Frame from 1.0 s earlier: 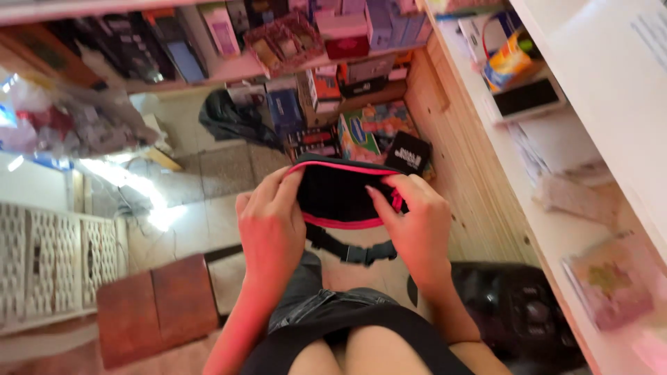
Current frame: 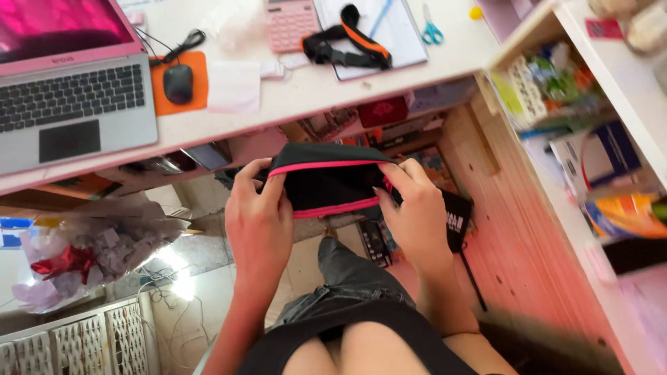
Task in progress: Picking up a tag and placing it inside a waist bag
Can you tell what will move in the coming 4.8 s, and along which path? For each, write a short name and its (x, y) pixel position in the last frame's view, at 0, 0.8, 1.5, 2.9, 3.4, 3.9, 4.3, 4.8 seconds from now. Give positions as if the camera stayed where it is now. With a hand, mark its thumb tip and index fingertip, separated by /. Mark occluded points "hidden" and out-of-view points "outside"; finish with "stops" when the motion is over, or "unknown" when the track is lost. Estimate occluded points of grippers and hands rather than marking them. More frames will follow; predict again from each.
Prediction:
black waist bag with pink zipper: (331, 184) (256, 28) (223, 37) outside (191, 29) (187, 8) outside outside
left hand: (277, 190)/(284, 172) (205, 48)/(203, 30) (185, 34)/(182, 27) (130, 10)/outside (141, 19)/outside (150, 5)/outside outside/(167, 14) outside/(163, 4)
right hand: (379, 189)/(377, 169) (309, 21)/(304, 11) (257, 27)/(261, 22) outside (241, 23)/(241, 11) (172, 37)/(175, 13) (167, 6)/outside (166, 0)/outside

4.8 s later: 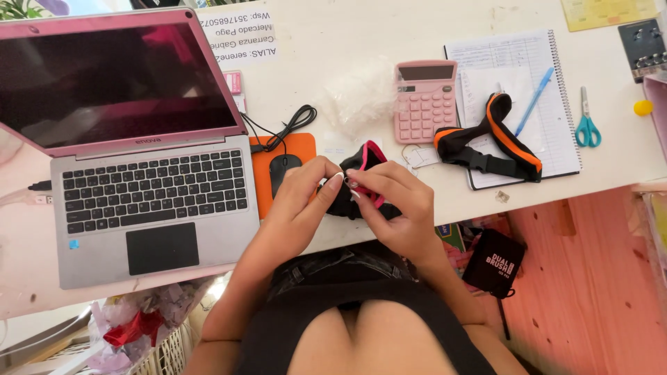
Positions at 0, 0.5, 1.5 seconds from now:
black waist bag with pink zipper: (363, 181) (356, 179) (328, 210)
left hand: (339, 175)/(345, 188) (335, 174)/(338, 177) (268, 255)/(254, 227)
right hand: (353, 189)/(347, 176) (353, 178)/(356, 171) (309, 216)/(299, 208)

